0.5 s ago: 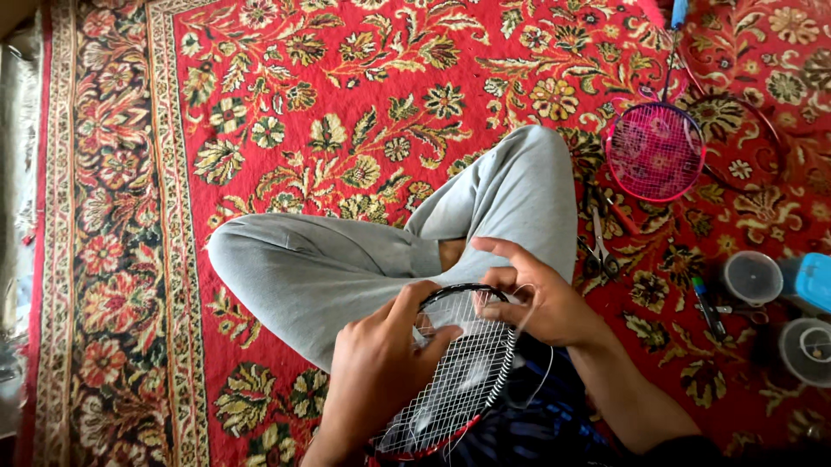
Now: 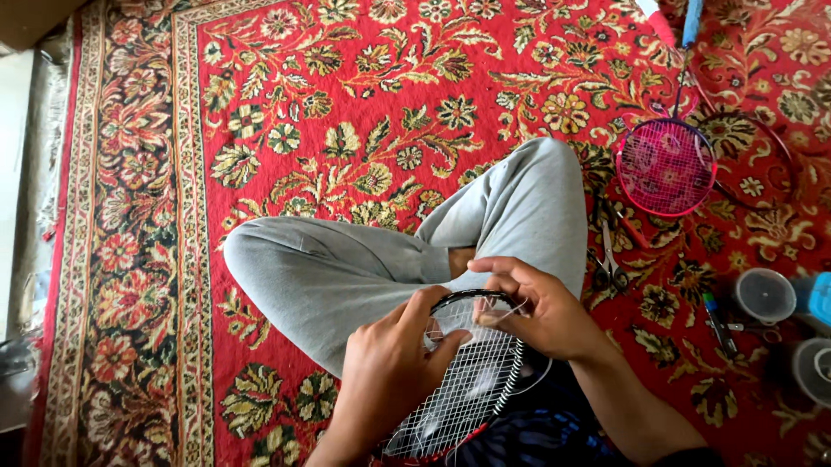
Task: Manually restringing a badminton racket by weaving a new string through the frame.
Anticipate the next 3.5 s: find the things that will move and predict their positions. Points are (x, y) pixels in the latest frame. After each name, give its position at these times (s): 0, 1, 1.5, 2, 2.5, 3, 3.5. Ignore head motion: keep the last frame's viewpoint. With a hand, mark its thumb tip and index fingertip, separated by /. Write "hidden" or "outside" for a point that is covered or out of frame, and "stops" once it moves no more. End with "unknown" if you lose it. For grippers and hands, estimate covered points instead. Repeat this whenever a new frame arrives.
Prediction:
left hand: (464, 338)/(444, 294) (479, 341)/(458, 305) (448, 320)/(452, 309) (446, 325)/(451, 319) (435, 339)/(449, 309) (436, 323)/(443, 315) (411, 350)/(433, 309)
right hand: (480, 318)/(470, 269) (470, 317)/(456, 272) (514, 324)/(462, 269) (460, 319)/(448, 277) (460, 323)/(439, 268) (448, 322)/(433, 270) (436, 317)/(425, 263)

